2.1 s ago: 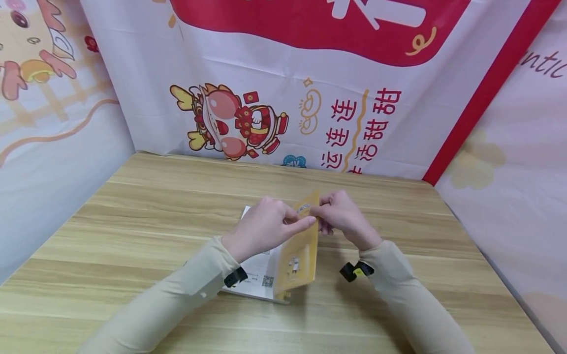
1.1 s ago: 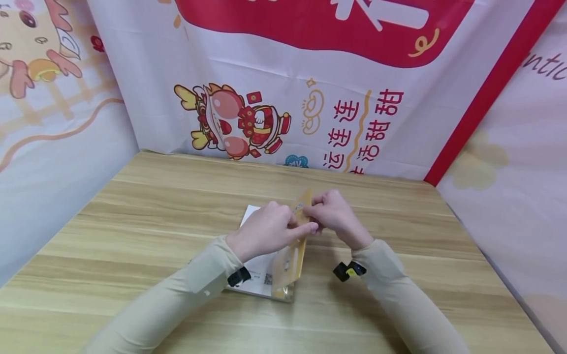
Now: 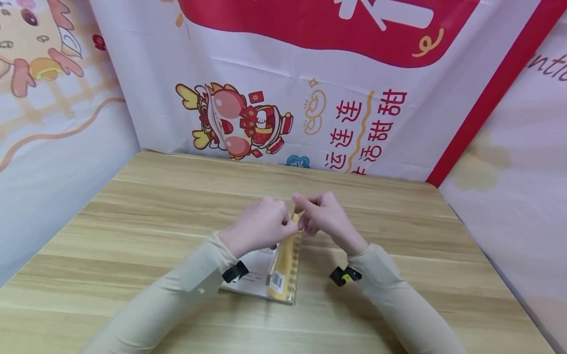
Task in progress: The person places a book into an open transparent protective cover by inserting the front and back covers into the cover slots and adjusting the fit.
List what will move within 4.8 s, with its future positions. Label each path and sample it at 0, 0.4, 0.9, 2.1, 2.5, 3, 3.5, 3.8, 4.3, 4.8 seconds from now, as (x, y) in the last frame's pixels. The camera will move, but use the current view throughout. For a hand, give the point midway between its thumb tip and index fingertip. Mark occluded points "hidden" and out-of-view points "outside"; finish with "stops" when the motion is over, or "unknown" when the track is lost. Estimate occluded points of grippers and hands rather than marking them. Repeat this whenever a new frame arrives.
yellow book in transparent cover: (268, 258) (269, 256) (269, 255) (266, 249) (275, 252) (278, 253) stops
left hand: (282, 231) (274, 232) (269, 231) (242, 237) (245, 243) (247, 245) (247, 249) stops
right hand: (290, 206) (296, 212) (299, 223) (309, 233) (310, 233) (312, 234) (312, 237) stops

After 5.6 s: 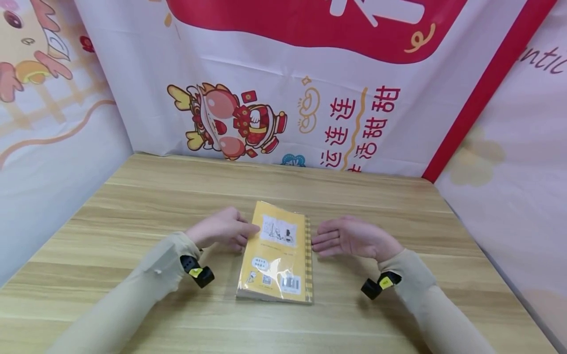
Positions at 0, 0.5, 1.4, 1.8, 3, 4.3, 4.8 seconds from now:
yellow book in transparent cover: (276, 253) (277, 252) (275, 253) (275, 252) (281, 255) (290, 238) (289, 231)
left hand: (254, 231) (254, 234) (250, 240) (249, 240) (257, 243) (268, 223) (270, 212)
right hand: (316, 228) (316, 227) (314, 224) (313, 225) (303, 232) (311, 218) (313, 212)

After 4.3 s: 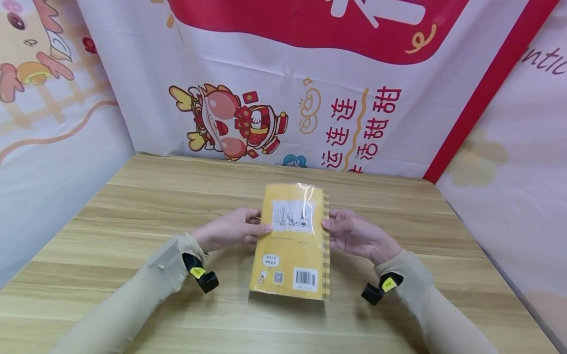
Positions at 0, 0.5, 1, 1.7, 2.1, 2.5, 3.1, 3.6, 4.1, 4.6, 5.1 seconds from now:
yellow book in transparent cover: (291, 239) (291, 232) (295, 231) (295, 231) (298, 229) (298, 229) (296, 227) (296, 228) (291, 225) (291, 215) (289, 197)
left hand: (269, 223) (271, 212) (273, 212) (274, 211) (275, 209) (275, 208) (274, 209) (273, 207) (266, 198) (276, 210) (288, 221)
right hand: (312, 218) (314, 212) (315, 212) (316, 211) (318, 209) (319, 208) (318, 207) (320, 203) (315, 201) (314, 201) (315, 195)

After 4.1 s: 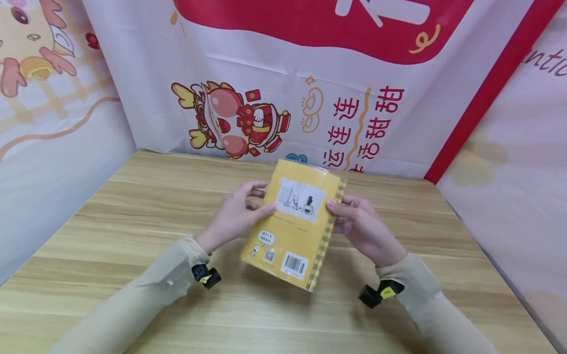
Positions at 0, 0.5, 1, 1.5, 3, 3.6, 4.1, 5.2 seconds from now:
yellow book in transparent cover: (293, 223) (294, 213) (292, 196) (291, 194) (290, 189) (297, 194) (295, 187) (300, 191)
left hand: (269, 196) (278, 208) (291, 219) (288, 223) (274, 204) (279, 203) stops
right hand: (318, 200) (317, 199) (318, 193) (316, 195) (310, 190) (315, 187) stops

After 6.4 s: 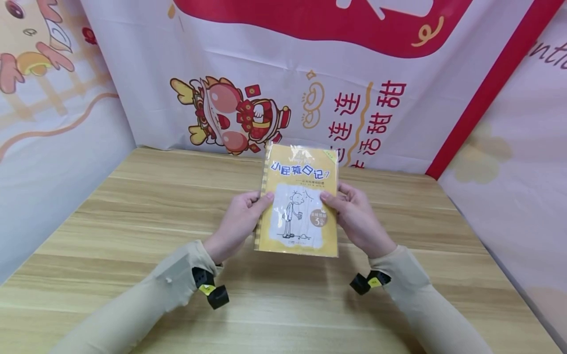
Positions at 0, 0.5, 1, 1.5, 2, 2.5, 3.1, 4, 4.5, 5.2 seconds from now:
yellow book in transparent cover: (299, 199) (298, 202) (295, 208) (296, 215) (296, 218) (297, 220) (297, 223) (296, 227) (296, 228) hidden
left hand: (274, 197) (272, 198) (271, 201) (269, 209) (269, 214) (268, 217) (268, 222) (265, 221) (266, 227) unknown
right hand: (315, 188) (315, 193) (314, 200) (316, 208) (316, 211) (315, 213) (316, 216) (316, 222) (316, 225) unknown

